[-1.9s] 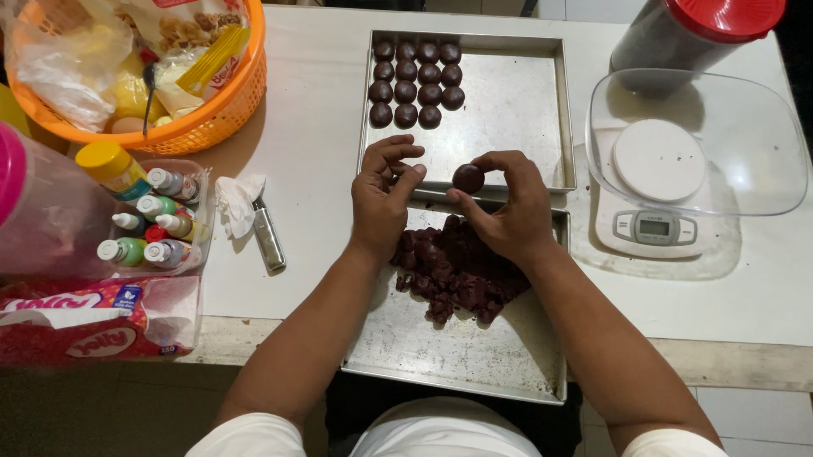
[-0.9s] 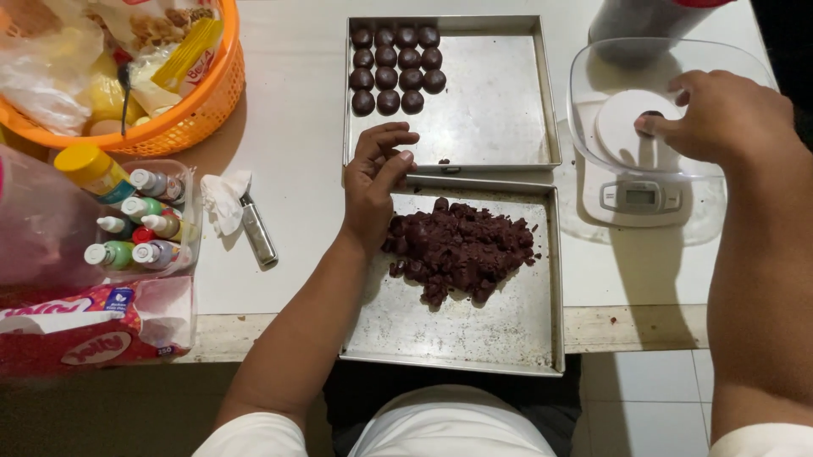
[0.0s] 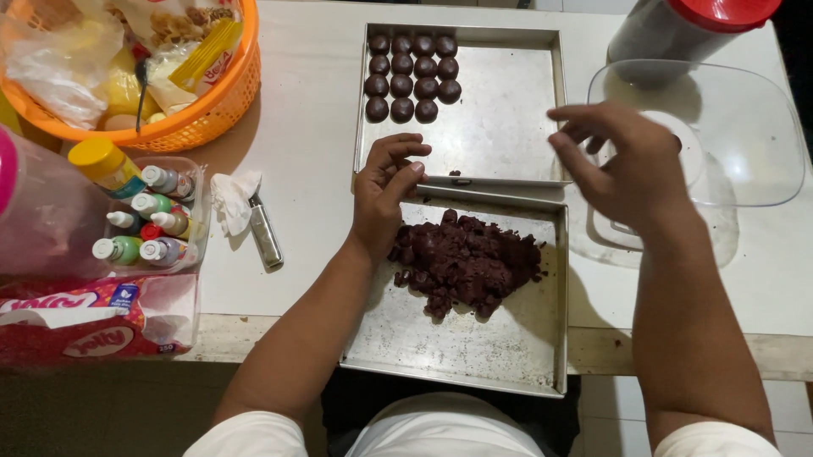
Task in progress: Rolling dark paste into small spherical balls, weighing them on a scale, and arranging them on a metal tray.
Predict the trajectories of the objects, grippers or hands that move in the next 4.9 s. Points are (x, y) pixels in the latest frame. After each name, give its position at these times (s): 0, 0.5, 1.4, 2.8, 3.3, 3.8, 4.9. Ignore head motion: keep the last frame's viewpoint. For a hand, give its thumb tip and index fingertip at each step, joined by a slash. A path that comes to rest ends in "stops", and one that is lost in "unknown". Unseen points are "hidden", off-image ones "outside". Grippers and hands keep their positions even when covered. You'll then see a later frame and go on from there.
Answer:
dark paste ball: (673, 145) (664, 148) (670, 143) (670, 143) (670, 143) (670, 143) (523, 187)
left hand: (418, 167)/(428, 154) (419, 167)/(420, 142) (411, 164)/(416, 147) (413, 162)/(417, 148) (417, 164)/(420, 151) (419, 165)/(424, 150) (468, 201)/(479, 169)
right hand: (552, 146)/(551, 121) (644, 129)/(671, 98) (711, 108)/(699, 83) unknown

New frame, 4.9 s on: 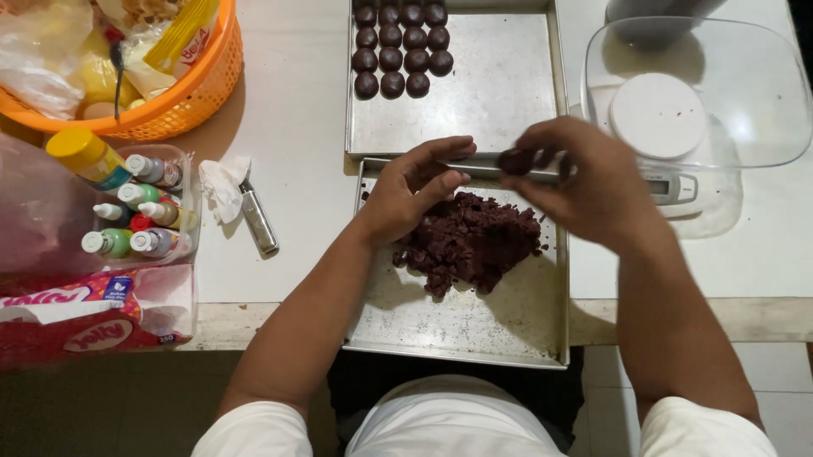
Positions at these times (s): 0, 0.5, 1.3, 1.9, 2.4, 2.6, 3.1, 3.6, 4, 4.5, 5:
dark paste ball: (514, 161) (469, 185) (451, 163) (449, 163) (447, 158) (447, 160) (448, 158) (454, 165) (458, 167) stops
left hand: (457, 178)/(467, 144) (475, 190)/(476, 170) (453, 164)/(460, 154) (450, 162)/(458, 150) (450, 159)/(456, 149) (449, 157)/(455, 148) (457, 151)/(457, 142) (459, 166)/(462, 141) (462, 168)/(465, 145) (460, 172)/(458, 142) (458, 171)/(452, 142)
right hand: (517, 185)/(527, 145) (467, 200)/(470, 165) (587, 209)/(606, 178) (586, 212)/(615, 177) (589, 213)/(601, 173) (588, 207)/(625, 174) (559, 182)/(549, 138) (463, 178)/(461, 132) (462, 179)/(469, 143) (463, 183)/(468, 148) (465, 185)/(476, 138)

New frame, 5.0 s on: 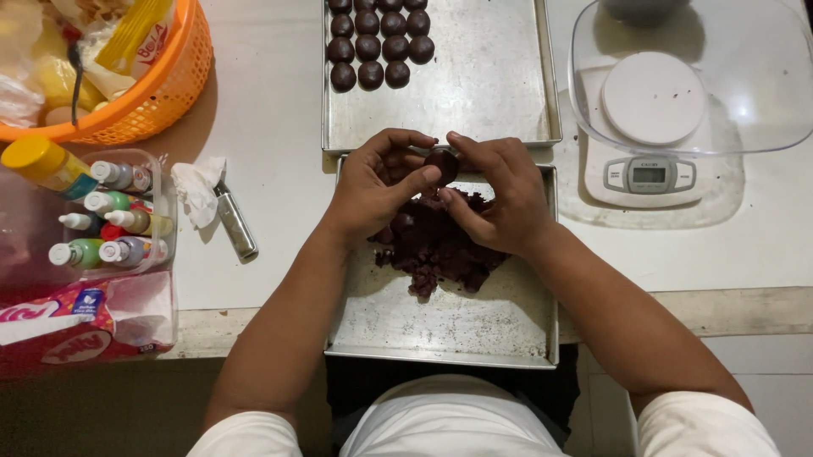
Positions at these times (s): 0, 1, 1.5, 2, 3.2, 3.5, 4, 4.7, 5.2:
dark paste ball: (441, 165) (461, 161) (666, 75) (658, 87) (663, 91) (675, 47) (421, 69) stops
left hand: (434, 171)/(429, 140) (441, 167)/(431, 131) (435, 162)/(434, 143) (432, 156)/(428, 141) (430, 158)/(430, 149) (407, 142)/(408, 136) (358, 125)/(362, 121) (356, 124)/(361, 120) (352, 118)/(355, 112)
right hand: (443, 186)/(451, 136) (454, 172)/(465, 138) (648, 89)/(681, 65) (750, 34)/(757, 52) (655, 105)/(661, 68) (676, 44)/(675, 49) (421, 56)/(416, 52) (418, 82)/(419, 53) (406, 217)/(398, 197)

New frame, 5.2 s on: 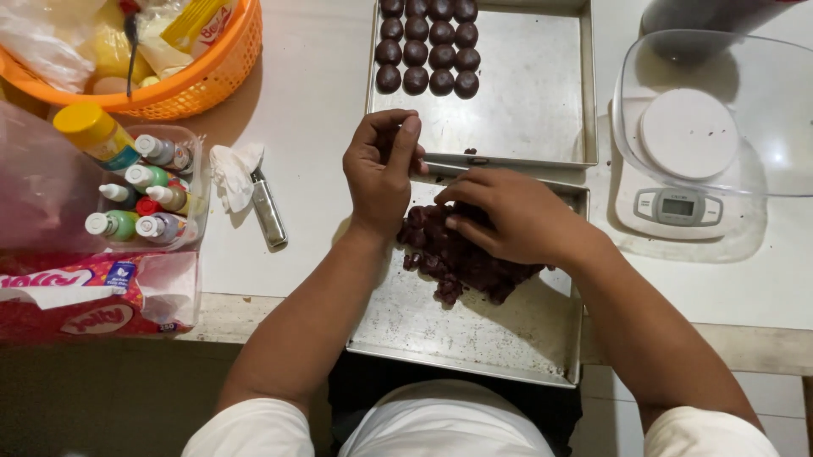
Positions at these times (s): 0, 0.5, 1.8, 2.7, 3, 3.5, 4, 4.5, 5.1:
small lump of dark paste: hidden hidden hidden (528, 202) (513, 184) (509, 182) (514, 172) (496, 163) (500, 180)
left hand: (414, 122)/(415, 117) (420, 123)/(421, 120) (422, 125)/(423, 122) (426, 126)/(428, 122) (514, 215)/(509, 167) (501, 200)/(501, 163) (498, 193)/(502, 151) (486, 170)/(481, 142) (486, 180)/(476, 162)
right hand: (451, 224)/(443, 203) (462, 222)/(455, 200) (494, 215)/(480, 204) (507, 215)/(508, 186) (495, 195)/(494, 155) (504, 184)/(499, 158) (500, 182)/(504, 151) (506, 181)/(507, 133) (487, 181)/(496, 158)

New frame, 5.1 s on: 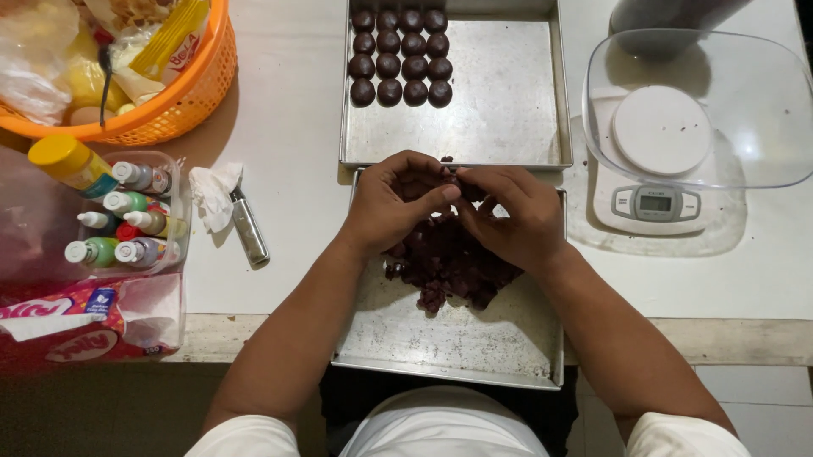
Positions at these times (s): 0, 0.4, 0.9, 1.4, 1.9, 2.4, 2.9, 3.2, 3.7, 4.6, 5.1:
small lump of dark paste: (467, 189) (456, 203) (441, 210) (424, 218) hidden hidden hidden hidden hidden hidden hidden
left hand: (454, 190)/(444, 172) (454, 195)/(445, 178) (437, 160)/(449, 158) (353, 135)/(447, 103) (315, 137)/(397, 91) (341, 138)/(440, 111) (345, 137)/(445, 113) (301, 143)/(385, 95) (293, 147)/(377, 96) (308, 145)/(392, 102) (356, 147)/(465, 136)
right hand: (454, 191)/(459, 169) (458, 199)/(464, 183) (479, 176)/(475, 161) (423, 244)/(405, 172) (413, 285)/(380, 248) (404, 289)/(376, 245) (409, 278)/(387, 223) (417, 266)/(391, 223) (408, 268)/(385, 217) (404, 293)/(371, 253) (413, 248)/(398, 190)

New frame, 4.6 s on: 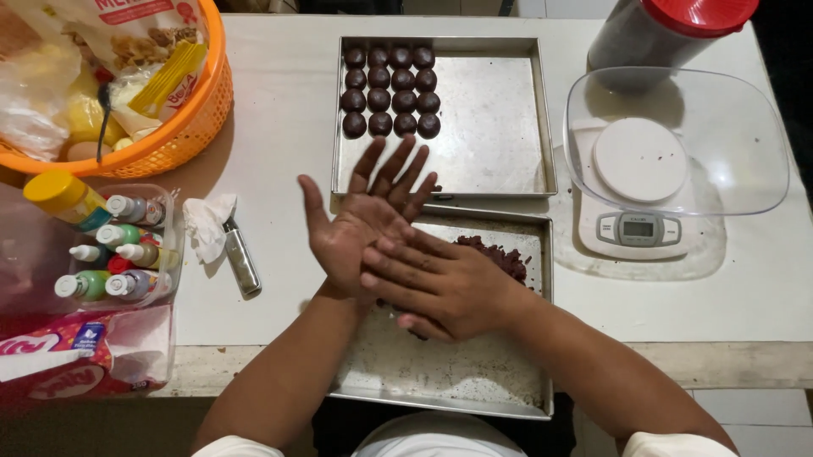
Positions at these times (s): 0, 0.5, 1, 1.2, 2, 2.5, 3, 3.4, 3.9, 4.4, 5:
left hand: (302, 178)/(383, 137) (349, 181)/(453, 170) (291, 170)/(377, 122) (333, 176)/(441, 151) (320, 166)/(416, 133) (351, 172)/(459, 162) (356, 176)/(457, 159) (294, 175)/(375, 128) (388, 194)/(453, 177) (356, 182)/(468, 161) (418, 186)/(471, 143)
right hand: (396, 322)/(364, 282) (405, 277)/(390, 221) (404, 305)/(372, 267) (417, 267)/(399, 223) (416, 272)/(397, 239) (394, 319)/(372, 268) (427, 246)/(415, 199) (406, 286)/(383, 240) (390, 303)/(361, 229) (347, 384)/(298, 349) (370, 317)/(339, 250)

